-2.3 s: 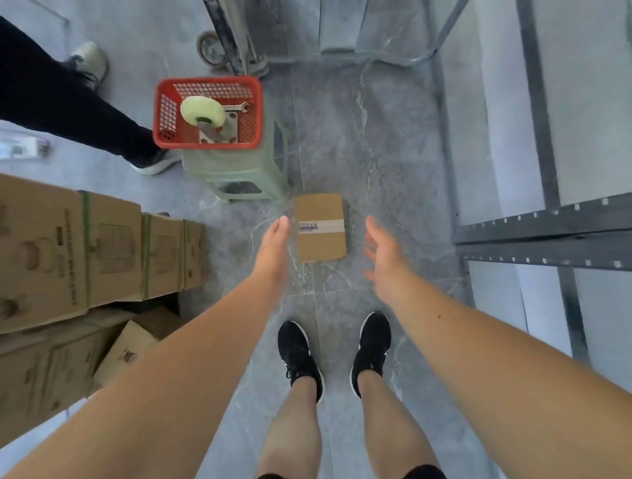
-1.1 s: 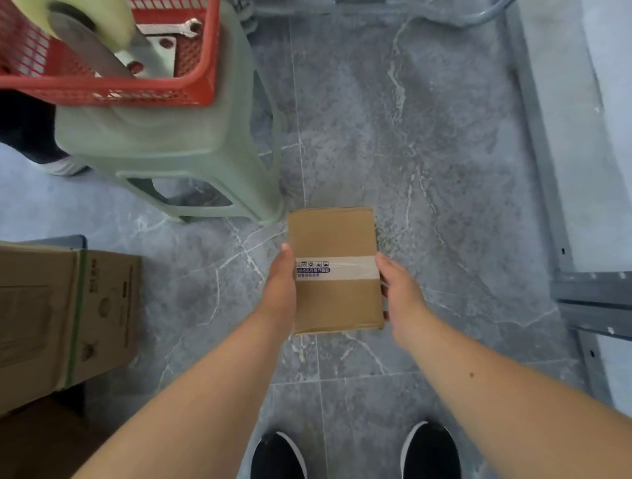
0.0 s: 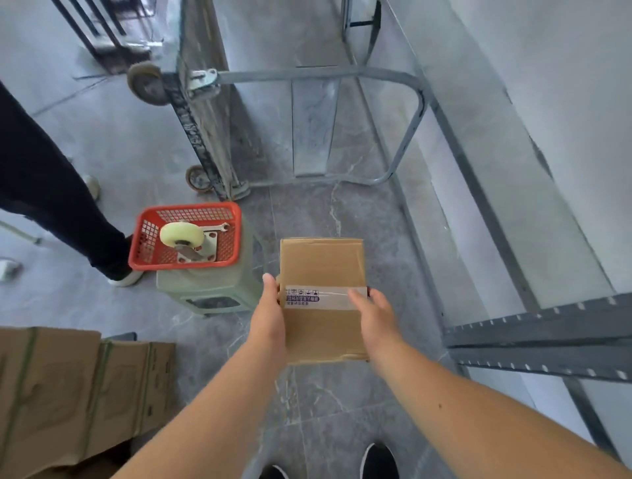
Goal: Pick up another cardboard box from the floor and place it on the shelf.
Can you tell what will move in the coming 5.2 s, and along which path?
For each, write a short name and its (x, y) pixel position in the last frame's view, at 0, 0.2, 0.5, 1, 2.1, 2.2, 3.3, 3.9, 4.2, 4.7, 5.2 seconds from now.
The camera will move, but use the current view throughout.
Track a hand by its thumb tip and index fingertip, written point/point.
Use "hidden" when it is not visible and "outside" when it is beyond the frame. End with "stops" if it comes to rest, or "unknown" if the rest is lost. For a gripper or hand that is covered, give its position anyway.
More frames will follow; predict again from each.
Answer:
small cardboard box with white tape, shipping label and handwritten note: (324, 299) (337, 266) (385, 128) hidden hidden hidden hidden hidden hidden hidden hidden
left hand: (268, 273)/(301, 282) (261, 230)/(305, 242) (211, 40)/(293, 92) unknown
right hand: (349, 290)/(351, 291) (372, 251)/(366, 258) (485, 84)/(461, 99) unknown

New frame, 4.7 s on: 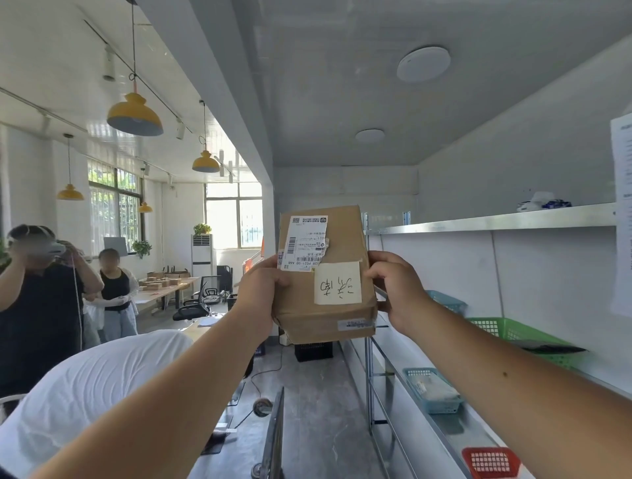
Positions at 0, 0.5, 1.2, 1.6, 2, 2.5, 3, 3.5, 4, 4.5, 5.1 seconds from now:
small cardboard box with white tape, shipping label and handwritten note: (325, 274) (325, 272) (318, 273) (308, 280) (309, 270) (310, 241) (307, 230) (316, 244) (320, 268) (316, 263) (305, 269)
left hand: (283, 292)/(293, 258) (278, 297)/(292, 265) (277, 288)/(282, 262) (259, 244)/(236, 233) (263, 238)/(250, 233) (245, 248)/(234, 250) (240, 259)/(252, 265) (251, 274)/(259, 278) (271, 321)/(259, 234) (259, 325)/(264, 249) (245, 247)/(266, 250)
right hand: (367, 279)/(357, 260) (372, 292)/(366, 253) (359, 302)/(353, 249) (334, 277)/(344, 250) (345, 271)/(377, 253) (350, 248)/(351, 244) (347, 250)/(350, 243) (362, 246)/(367, 235) (367, 239)/(353, 239) (336, 257)/(331, 251) (332, 247)/(321, 246)

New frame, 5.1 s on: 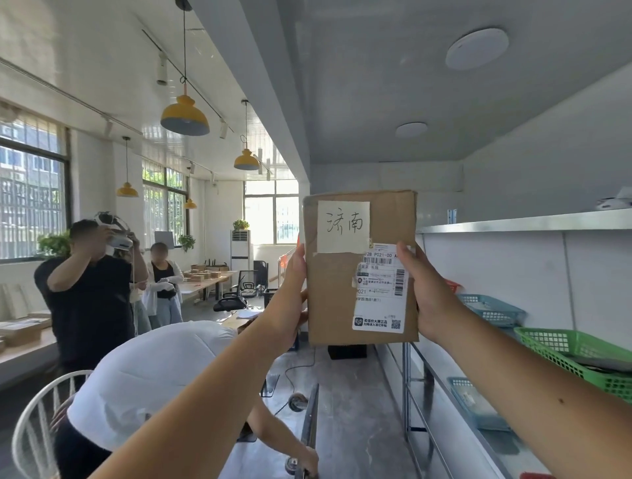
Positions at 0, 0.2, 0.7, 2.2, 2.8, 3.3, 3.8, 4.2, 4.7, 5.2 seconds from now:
small cardboard box with white tape, shipping label and handwritten note: (360, 268) (361, 266) (363, 267) (435, 289) (621, 319) outside outside hidden hidden hidden
left hand: (299, 243)/(317, 247) (296, 242)/(327, 252) (296, 240)/(332, 256) (372, 258)/(407, 280) (502, 276)/(549, 295) (566, 286)/outside outside unknown
right hand: (391, 245)/(378, 244) (407, 236)/(373, 245) (416, 235)/(376, 249) (503, 257)/(455, 271) outside outside unknown

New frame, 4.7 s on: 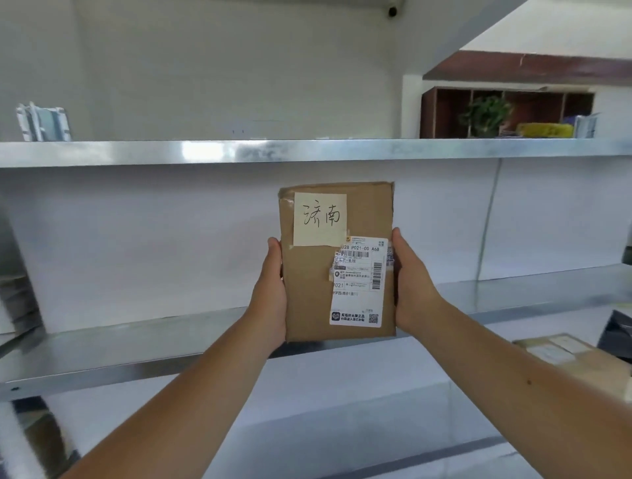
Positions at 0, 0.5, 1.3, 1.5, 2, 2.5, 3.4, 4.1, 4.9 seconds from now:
small cardboard box with white tape, shipping label and handwritten note: (338, 262) (478, 259) (580, 243) (589, 240) (612, 244) (629, 238) (622, 255) (611, 265) (598, 262)
left hand: (271, 240)/(310, 248) (415, 230)/(431, 244) (517, 220)/(539, 229) (530, 217)/(554, 225) (559, 213)/(584, 227) (602, 227)/(597, 230) (599, 229)/(584, 232) (626, 240)/(582, 243) (613, 259)/(588, 238)
right hand: (393, 228)/(355, 244) (550, 235)/(500, 248) outside/(603, 237) outside/(615, 235) outside outside outside (625, 269)/(620, 276) (615, 288)/(610, 290)

